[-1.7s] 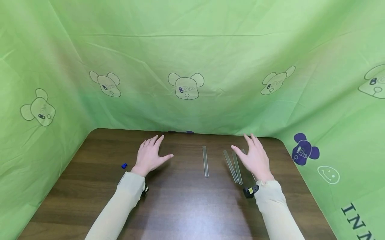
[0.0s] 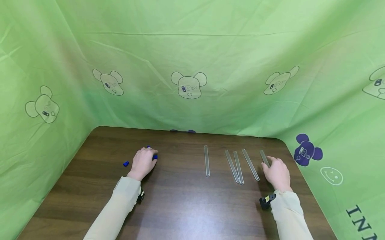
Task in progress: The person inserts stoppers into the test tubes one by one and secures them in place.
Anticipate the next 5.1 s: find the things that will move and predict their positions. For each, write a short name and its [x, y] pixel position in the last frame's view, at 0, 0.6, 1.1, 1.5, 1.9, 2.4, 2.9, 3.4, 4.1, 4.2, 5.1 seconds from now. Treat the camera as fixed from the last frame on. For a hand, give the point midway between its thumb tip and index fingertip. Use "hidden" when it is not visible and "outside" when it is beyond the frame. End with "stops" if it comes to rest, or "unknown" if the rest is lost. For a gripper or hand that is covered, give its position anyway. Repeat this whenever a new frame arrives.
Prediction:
clear glass test tube: [268, 165] [268, 166] [268, 165] [268, 165] [267, 164] [265, 160] [256, 155] [249, 154] [238, 155] [236, 156] [219, 161]
small blue stopper: [155, 157] [155, 156] [156, 156] [157, 154] [158, 154] [161, 152] [163, 153] [169, 151] [174, 151] [175, 150] [181, 150]
left hand: [168, 156] [167, 156] [168, 156] [169, 154] [171, 153] [173, 152] [176, 153] [181, 152] [187, 151] [188, 151] [193, 150]
right hand: [275, 160] [278, 165] [280, 166] [279, 167] [278, 166] [276, 161] [267, 155] [260, 154] [249, 156] [247, 156] [230, 161]

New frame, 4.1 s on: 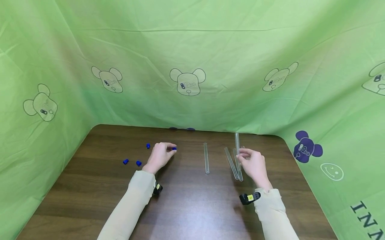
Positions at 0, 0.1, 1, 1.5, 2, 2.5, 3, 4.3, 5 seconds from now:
clear glass test tube: [238, 152] [235, 153] [219, 158] [213, 161] [208, 162] [202, 164] [198, 167] stops
small blue stopper: [174, 149] [175, 148] [180, 148] [182, 145] [186, 143] [189, 143] [192, 143] stops
left hand: [186, 148] [187, 149] [193, 148] [195, 145] [198, 142] [201, 140] [202, 140] [208, 146] [207, 147]
right hand: [249, 153] [246, 154] [229, 159] [223, 160] [218, 161] [212, 163] [207, 166] stops

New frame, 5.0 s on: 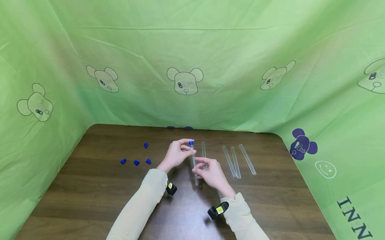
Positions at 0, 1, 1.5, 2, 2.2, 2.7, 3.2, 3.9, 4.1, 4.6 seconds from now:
clear glass test tube: [194, 165] [193, 161] [193, 162] [192, 163] [193, 163] [193, 163] [195, 160] [200, 157] [202, 157] [209, 155]
small blue stopper: [191, 143] [190, 139] [190, 140] [190, 141] [190, 142] [191, 141] [193, 138] [199, 136] [201, 135] [207, 134]
left hand: [205, 146] [203, 141] [202, 142] [203, 143] [203, 144] [203, 143] [204, 138] [201, 140] [199, 140] [195, 140]
right hand: [204, 164] [202, 165] [203, 165] [202, 166] [203, 167] [203, 166] [205, 163] [210, 160] [212, 160] [219, 159]

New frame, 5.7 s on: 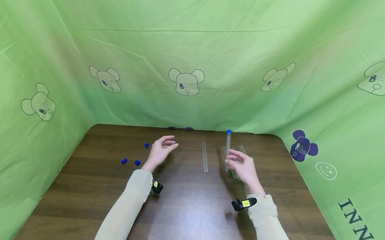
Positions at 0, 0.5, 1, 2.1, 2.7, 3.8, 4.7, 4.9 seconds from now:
clear glass test tube: [228, 153] [233, 153] [241, 151] [253, 154] [258, 153] [258, 157] [260, 162] [260, 162]
small blue stopper: [229, 132] [235, 133] [243, 132] [257, 134] [260, 134] [254, 140] [255, 146] [256, 146]
left hand: [186, 140] [182, 140] [176, 139] [163, 134] [161, 136] [158, 143] stops
right hand: [237, 156] [243, 156] [250, 156] [263, 157] [268, 156] [269, 160] [272, 164] [273, 165]

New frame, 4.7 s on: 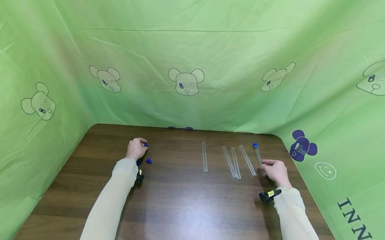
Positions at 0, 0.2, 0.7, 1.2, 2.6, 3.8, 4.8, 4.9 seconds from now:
small blue stopper: [146, 145] [146, 145] [146, 144] [145, 141] [149, 141] [157, 142] [164, 145] [165, 146]
left hand: [158, 144] [157, 145] [158, 145] [158, 141] [161, 141] [169, 141] [177, 145] [178, 146]
right hand: [272, 164] [272, 164] [272, 164] [272, 164] [268, 155] [259, 155] [257, 160] [258, 160]

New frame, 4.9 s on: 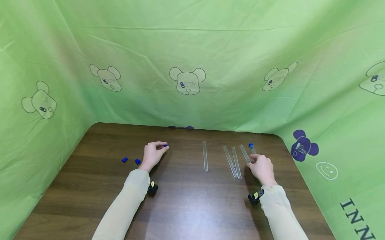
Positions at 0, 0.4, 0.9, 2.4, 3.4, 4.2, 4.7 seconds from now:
clear glass test tube: [248, 160] [248, 160] [247, 160] [244, 156] [237, 156] [225, 154] [218, 155]
small blue stopper: [165, 145] [169, 147] [170, 148] [170, 147] [171, 147] [173, 144] [174, 143]
left hand: [178, 145] [181, 146] [182, 148] [183, 148] [184, 147] [185, 144] [186, 143]
right hand: [259, 160] [258, 162] [258, 162] [254, 158] [246, 157] [235, 155] [229, 155]

